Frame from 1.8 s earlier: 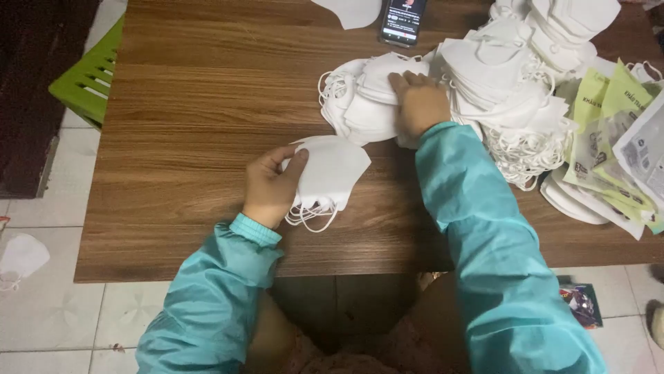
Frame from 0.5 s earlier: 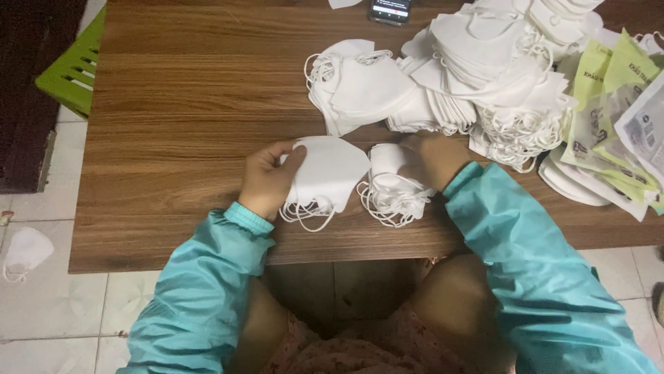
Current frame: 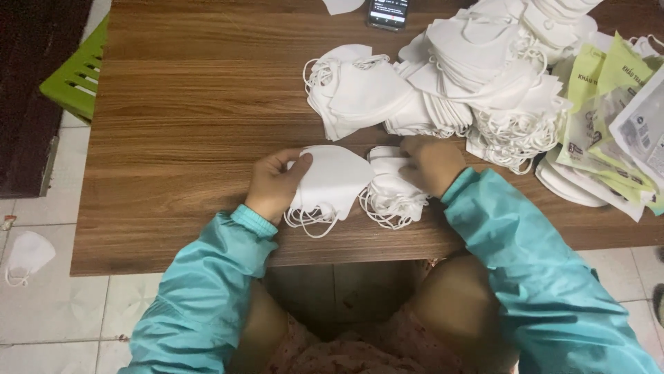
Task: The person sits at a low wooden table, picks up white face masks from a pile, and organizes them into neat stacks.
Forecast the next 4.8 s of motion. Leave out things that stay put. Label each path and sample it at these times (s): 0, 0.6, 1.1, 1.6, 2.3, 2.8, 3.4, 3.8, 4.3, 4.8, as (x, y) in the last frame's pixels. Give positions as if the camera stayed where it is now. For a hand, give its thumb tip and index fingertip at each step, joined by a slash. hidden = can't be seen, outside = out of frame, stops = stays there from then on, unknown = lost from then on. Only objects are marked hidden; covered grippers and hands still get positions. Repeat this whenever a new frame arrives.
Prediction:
stack of white face masks: (327, 184) (327, 194) (334, 193) (317, 171) (330, 181) (331, 183) (327, 192) (337, 195) (336, 189) (336, 187)
white face mask: (398, 171) (371, 185) (350, 186) (323, 163) (336, 174) (337, 176) (322, 182) hidden hidden hidden
white face mask: hidden hidden hidden (401, 169) (398, 167) (396, 171) (375, 182) (353, 188) (342, 183) (341, 181)
left hand: (307, 159)/(310, 156) (324, 163)/(329, 160) (326, 167)/(327, 165) (290, 146)/(294, 141) (308, 156)/(311, 152) (309, 157)/(313, 153) (320, 162)/(323, 160) (329, 166)/(329, 162) (322, 162)/(322, 159) (318, 162)/(320, 160)
right hand: (405, 172)/(405, 153) (373, 172)/(375, 163) (358, 185)/(362, 174) (406, 171)/(407, 147) (407, 171)/(408, 145) (407, 171)/(410, 154) (380, 167)/(381, 164) (367, 175)/(367, 170) (375, 171)/(376, 163) (398, 172)/(404, 150)

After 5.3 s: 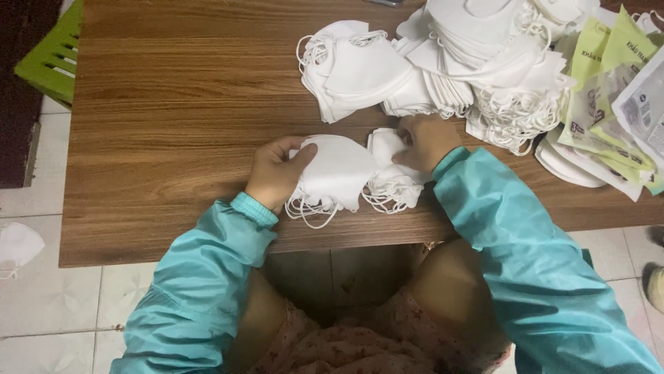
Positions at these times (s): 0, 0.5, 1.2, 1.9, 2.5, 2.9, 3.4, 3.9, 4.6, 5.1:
stack of white face masks: (331, 175) (328, 173) (325, 174) (326, 183) (321, 176) (332, 188) (344, 187) (340, 181) (332, 189) (336, 191)
small bundle of white face masks: (394, 169) (394, 169) (394, 169) (394, 169) (394, 169) (394, 169) (416, 169) (422, 173) stops
white face mask: (392, 154) (404, 157) (402, 156) (365, 183) (331, 170) (348, 181) (357, 178) (348, 173) (332, 176) hidden
white face mask: hidden hidden hidden hidden (399, 154) (399, 154) (418, 155) (425, 157) (378, 174) (364, 179)
left hand: (312, 148)/(314, 146) (309, 147)/(313, 142) (302, 149)/(315, 135) (319, 150)/(331, 153) (299, 150)/(304, 149) (314, 161)/(318, 160) (327, 158)/(329, 156) (321, 149)/(321, 145) (326, 148)/(332, 146) (327, 149)/(334, 146)
right hand: (398, 159)/(402, 136) (411, 142)/(407, 125) (407, 133)/(404, 121) (359, 164)/(357, 159) (404, 164)/(405, 129) (402, 166)/(405, 123) (429, 150)/(430, 120) (441, 134)/(440, 118) (379, 156)/(380, 150) (366, 160)/(367, 156)

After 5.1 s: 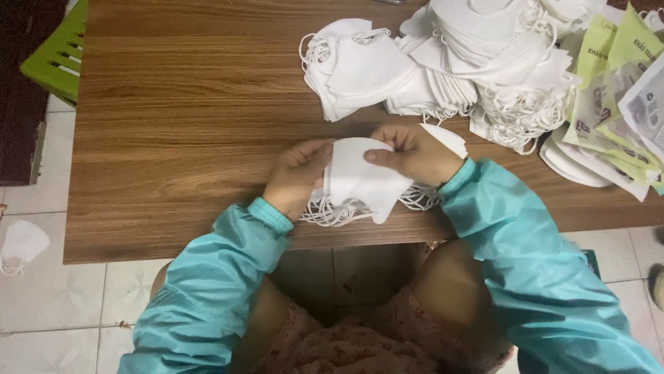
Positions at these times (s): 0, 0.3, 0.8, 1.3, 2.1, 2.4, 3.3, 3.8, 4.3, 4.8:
stack of white face masks: (338, 189) (344, 187) (345, 181) (346, 173) (341, 174) (341, 174) (341, 174) (347, 181) stops
white face mask: (366, 177) (360, 175) (351, 172) (352, 163) (345, 165) (345, 165) (345, 165) hidden hidden hidden
white face mask: hidden hidden hidden (416, 155) (416, 155) (415, 152) (385, 172) (355, 174) stops
left hand: (329, 147)/(335, 144) (330, 147)/(337, 145) (329, 149)/(334, 141) (327, 161)/(340, 145) (328, 157)/(333, 143) (329, 156)/(334, 144) (342, 164)/(345, 155) (335, 160)/(339, 160) stops
right hand: (368, 158)/(369, 154) (362, 158)/(365, 156) (360, 175)/(361, 157) (408, 149)/(410, 124) (417, 160)/(424, 118) (423, 157)/(429, 120) (393, 157)/(387, 152) (406, 147)/(405, 125) (414, 159)/(414, 119) (413, 161)/(419, 128)

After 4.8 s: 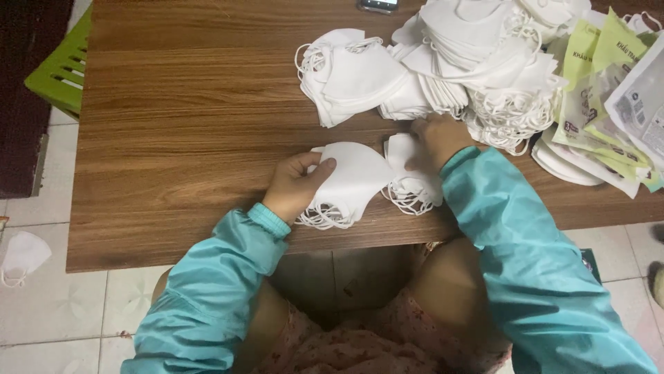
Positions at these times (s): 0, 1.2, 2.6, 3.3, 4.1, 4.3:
white face mask: (351, 178) (331, 179) hidden hidden hidden hidden
white face mask: (409, 162) (381, 172) (357, 188) (340, 168) (342, 177) (343, 176)
left hand: (330, 161)/(333, 163) (334, 161)/(339, 164) (344, 169)/(343, 166) (314, 148)/(315, 148) (321, 156)/(322, 156) (323, 156)/(325, 156)
right hand: (410, 164)/(415, 133) (384, 146)/(382, 146) (353, 169)/(352, 158) (414, 165)/(414, 133) stops

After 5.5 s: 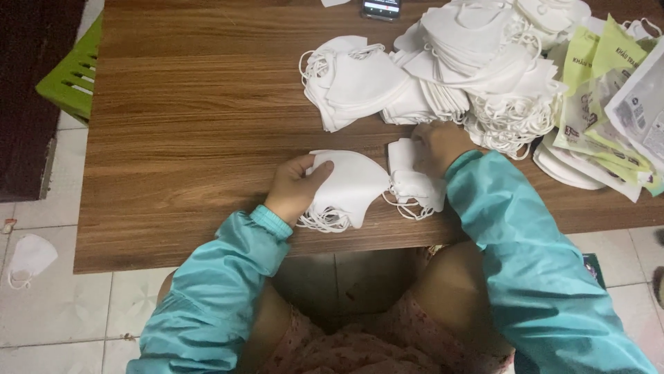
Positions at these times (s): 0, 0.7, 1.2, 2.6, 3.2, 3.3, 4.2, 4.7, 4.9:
white face mask: (413, 166) (413, 167) (419, 170) (349, 176) stops
white face mask: hidden hidden hidden (418, 175) (418, 175) (418, 175) (413, 171) (416, 166) (410, 158)
left hand: (330, 163)/(330, 162) (330, 163)/(331, 162) (330, 161)/(330, 160) (325, 163)/(325, 149) (333, 180)/(342, 167) (332, 180)/(343, 173) (330, 179)/(337, 168) (333, 181)/(336, 167) (337, 181)/(336, 166)
right hand: (419, 165)/(418, 140) (419, 166)/(420, 140) (421, 148)/(420, 136) (412, 167)/(413, 141) (425, 160)/(421, 146) (427, 153)/(421, 144) (419, 168)/(420, 143) (425, 151)/(421, 136) (415, 145)/(416, 136)

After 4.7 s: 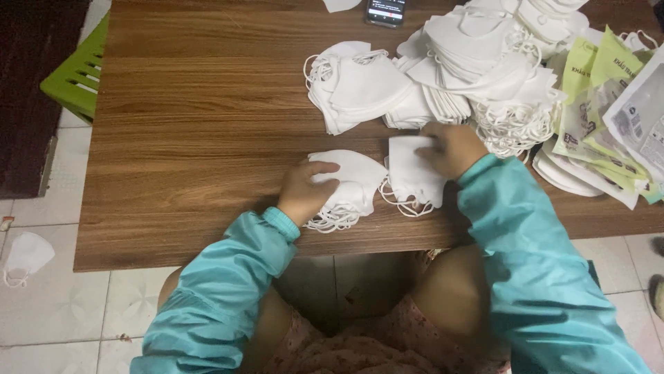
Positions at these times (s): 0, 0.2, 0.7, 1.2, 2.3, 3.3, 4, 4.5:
white face mask: (416, 168) (411, 160) (380, 184) (355, 187) (351, 186) hidden hidden hidden
white face mask: hidden hidden hidden hidden (413, 176) (371, 187) (350, 173) (348, 174)
white face mask: hidden hidden hidden hidden hidden hidden (412, 181) (413, 162)
left hand: (335, 182)/(337, 168) (338, 182)/(338, 168) (322, 147)/(341, 164) (338, 168)/(337, 172) (330, 167)/(328, 169) (339, 163)/(350, 162) (319, 154)/(327, 153) (320, 154)/(326, 155)
right hand: (425, 153)/(422, 138) (416, 147)/(417, 138) (384, 163)/(382, 156) (384, 160)/(383, 151) (421, 163)/(422, 146) (371, 160)/(373, 157) (414, 175)/(414, 147) (428, 146)/(427, 135)

